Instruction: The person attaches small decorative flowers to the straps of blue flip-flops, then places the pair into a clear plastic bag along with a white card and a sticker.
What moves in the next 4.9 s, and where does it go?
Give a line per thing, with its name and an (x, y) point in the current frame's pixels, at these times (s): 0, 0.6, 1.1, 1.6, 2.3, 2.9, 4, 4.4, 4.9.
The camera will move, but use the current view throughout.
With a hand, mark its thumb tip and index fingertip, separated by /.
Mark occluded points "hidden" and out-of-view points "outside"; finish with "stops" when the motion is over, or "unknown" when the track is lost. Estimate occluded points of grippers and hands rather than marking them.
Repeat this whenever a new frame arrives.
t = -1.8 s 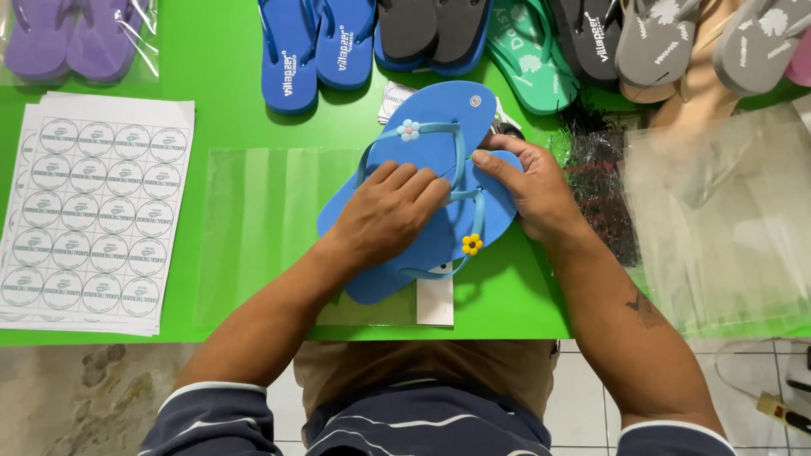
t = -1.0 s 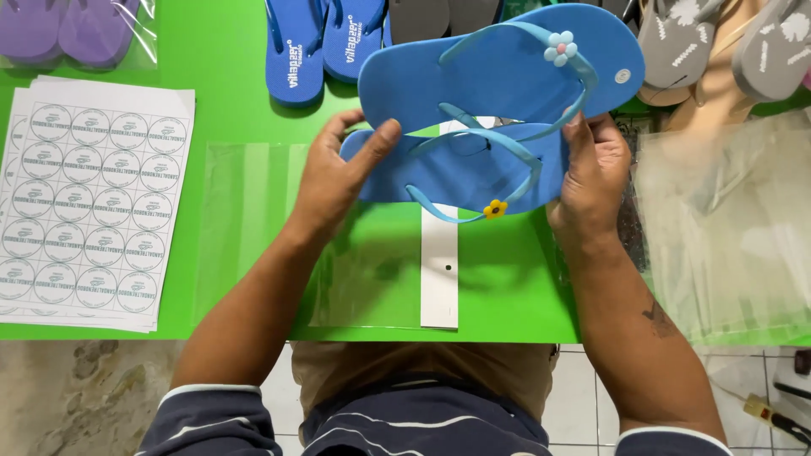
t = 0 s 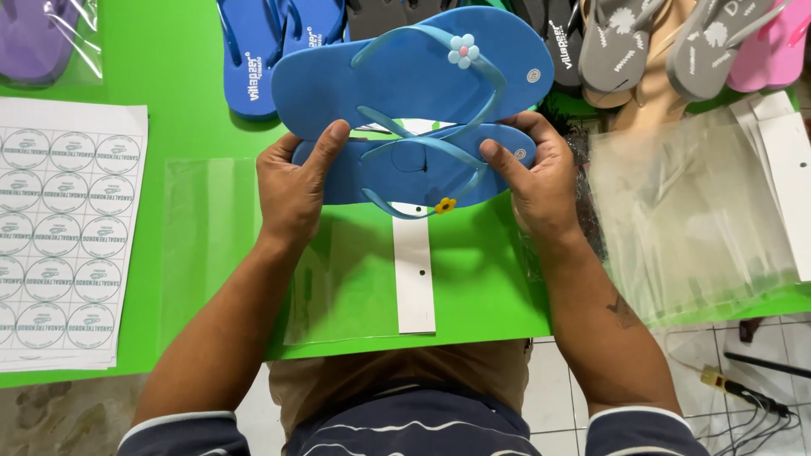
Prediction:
pair of light blue flip-flops with flowers: (412, 117) (427, 133) (439, 141) (607, 161) (572, 216) (552, 236) (531, 209) (517, 218) (426, 250)
clear plastic bag with white header card: (298, 250) (298, 250) (298, 250) (298, 250) (297, 251) (291, 250) (295, 251) (290, 252) (310, 224)
left hand: (353, 121)/(343, 124) (376, 136)/(364, 141) (386, 143)/(372, 147) (412, 217)/(434, 214) (423, 255)/(418, 247) (413, 242)/(418, 207) (406, 227)/(409, 207) (397, 224)/(419, 204) (428, 226)/(459, 220)
right hand: (491, 138)/(504, 125) (503, 120)/(501, 121) (504, 133)/(504, 139) (665, 174)/(666, 157) (639, 212)/(628, 199) (616, 218)/(599, 218) (595, 191)/(598, 203) (574, 213)/(573, 201) (493, 237)/(477, 261)

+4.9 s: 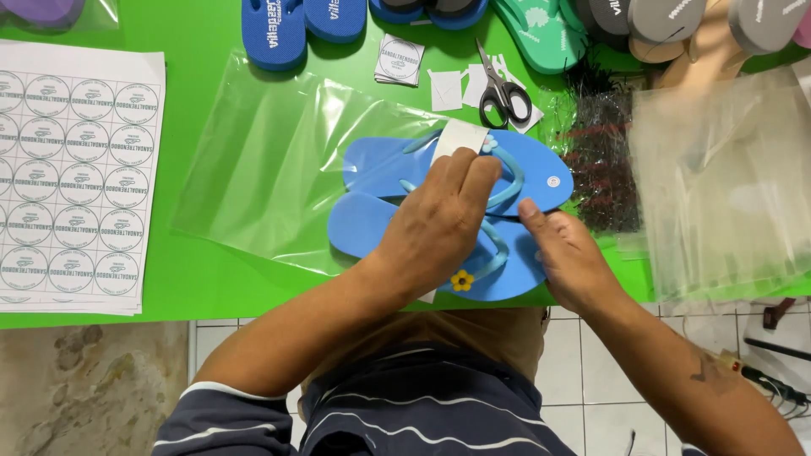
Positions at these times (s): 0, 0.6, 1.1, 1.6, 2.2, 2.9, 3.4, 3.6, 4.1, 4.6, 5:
pair of light blue flip-flops with flowers: (450, 213) (429, 222) (410, 223) (413, 209) (413, 196) (397, 195) (400, 194) (399, 194) (401, 203) (409, 217) (416, 211)
clear plastic bag with white header card: (332, 180) (311, 179) (321, 189) (330, 181) (331, 173) (323, 178) (323, 178) (323, 177) (331, 184) (350, 204) (336, 195)
left hand: (455, 184)/(488, 178) (436, 208)/(452, 176) (461, 218)/(479, 189) (402, 292)/(394, 240) (407, 277)/(418, 243) (442, 236)/(440, 171) (450, 206)/(460, 166) (463, 212)/(481, 175) (467, 219)/(497, 180) (495, 236)/(527, 192) (473, 206)/(486, 157)
right hand: (522, 201)/(502, 226) (521, 205)/(506, 212) (501, 234)/(485, 240) (482, 232)/(474, 205) (469, 224)/(474, 195) (470, 225)/(467, 214) (472, 227)/(491, 228) (476, 228)/(489, 220) (490, 206)/(485, 200) (520, 217)/(529, 249) (503, 222)/(504, 220)

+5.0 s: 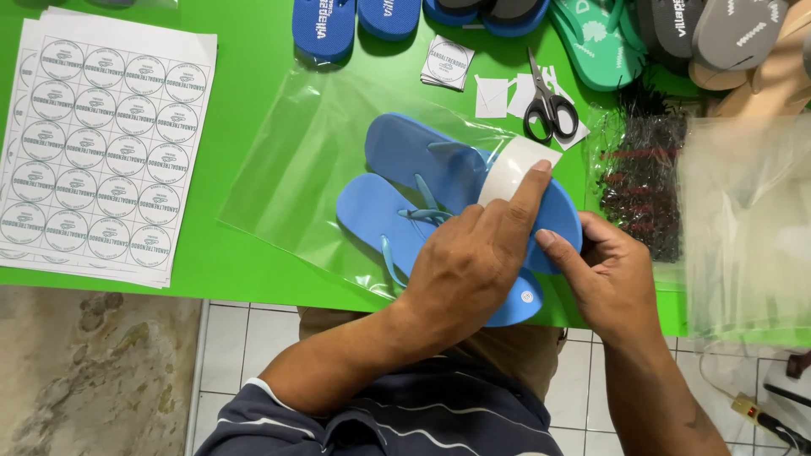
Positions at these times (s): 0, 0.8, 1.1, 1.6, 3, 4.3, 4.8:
pair of light blue flip-flops with flowers: (454, 215) (419, 201) (416, 201) (417, 175) (394, 166) (403, 179) (408, 183)
clear plastic bag with white header card: (383, 193) (376, 183) (379, 182) (375, 158) (406, 179) (425, 193) (437, 192)
left hand: (518, 217)/(541, 169) (524, 230)/(569, 184) (525, 248)/(545, 200) (480, 272)/(504, 224) (495, 308)/(523, 271) (398, 186)/(335, 115) (439, 232)/(411, 148)
right hand: (543, 237)/(543, 235) (533, 208)/(541, 223) (523, 254)/(528, 260) (494, 246)/(493, 258) (447, 242)/(442, 223) (499, 196)/(521, 150) (493, 198)/(500, 168)

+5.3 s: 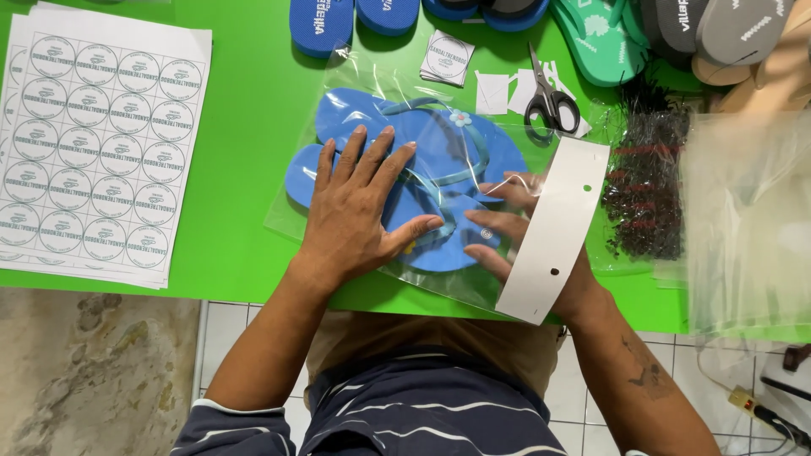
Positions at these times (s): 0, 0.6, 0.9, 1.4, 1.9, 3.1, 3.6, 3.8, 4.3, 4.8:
pair of light blue flip-flops with flowers: (408, 181) (409, 184) (413, 185) (405, 185) (378, 188) (369, 189) stops
clear plastic bag with white header card: (437, 190) (435, 192) (441, 191) (434, 189) (408, 193) (393, 190) stops
left hand: (437, 224)/(411, 146) (407, 185)/(400, 141) (288, 152)/(266, 109) (291, 145)/(289, 151) (275, 161)/(266, 172) (418, 53)/(472, 22) (419, 62)/(474, 40) (427, 60)/(472, 44) (448, 90)/(460, 57) (451, 69)/(443, 71)
right hand: (471, 245)/(473, 213) (455, 266)/(459, 226) (464, 274)/(478, 203) (478, 267)/(519, 170) (468, 255)/(500, 163) (583, 197)/(570, 190) stops

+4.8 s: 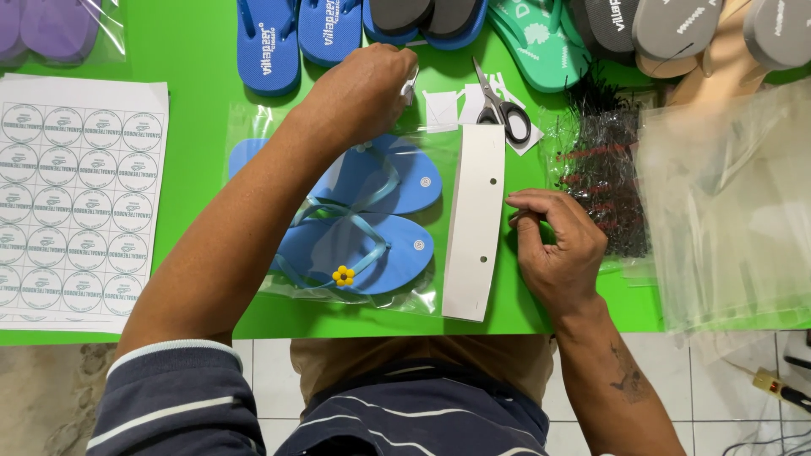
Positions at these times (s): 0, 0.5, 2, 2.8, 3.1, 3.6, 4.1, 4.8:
square white logo sticker: (407, 84) (407, 84) (406, 91) (450, 117) (462, 130) (448, 150) (451, 150) (487, 219)
left hand: (395, 92)/(386, 95) (387, 90)/(377, 95) (366, 90)/(397, 79) (417, 134)/(439, 118) (416, 167)/(424, 126) (413, 170)/(400, 117) (411, 174)/(400, 126) (358, 137)/(339, 118)
right hand: (528, 207)/(511, 203) (528, 206)/(511, 203) (530, 208)/(512, 205) (553, 178)/(507, 182) (468, 142)/(469, 166) (452, 165)/(454, 185) (455, 157)/(463, 178) (494, 226)/(495, 245)

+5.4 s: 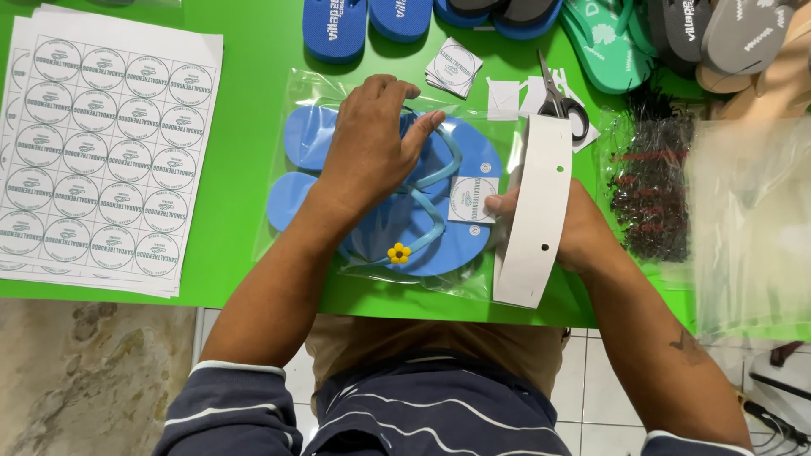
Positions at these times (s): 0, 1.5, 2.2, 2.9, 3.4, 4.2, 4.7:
pair of light blue flip-flops with flowers: (385, 193) (384, 214) (385, 214) (406, 225) (407, 228) (440, 222) (445, 225)
clear plastic bag with white header card: (412, 193) (409, 208) (407, 206) (428, 209) (424, 208) (438, 197) (437, 203)
square white logo sticker: (474, 199) (463, 200) (461, 198) (475, 183) (458, 166) (438, 142) (443, 147)
left hand: (439, 116)/(415, 96) (269, 141)/(239, 139) (254, 143)/(248, 154) (402, 94)/(400, 91) (414, 91)/(413, 104) (344, 81)/(310, 52) (561, 60)/(531, 53)
right hand: (489, 207)/(510, 215) (533, 136)/(543, 142) (514, 92)/(521, 116) (493, 55)/(499, 82) (497, 94)/(526, 122) (523, 72)/(522, 92) (550, 103)/(535, 103)

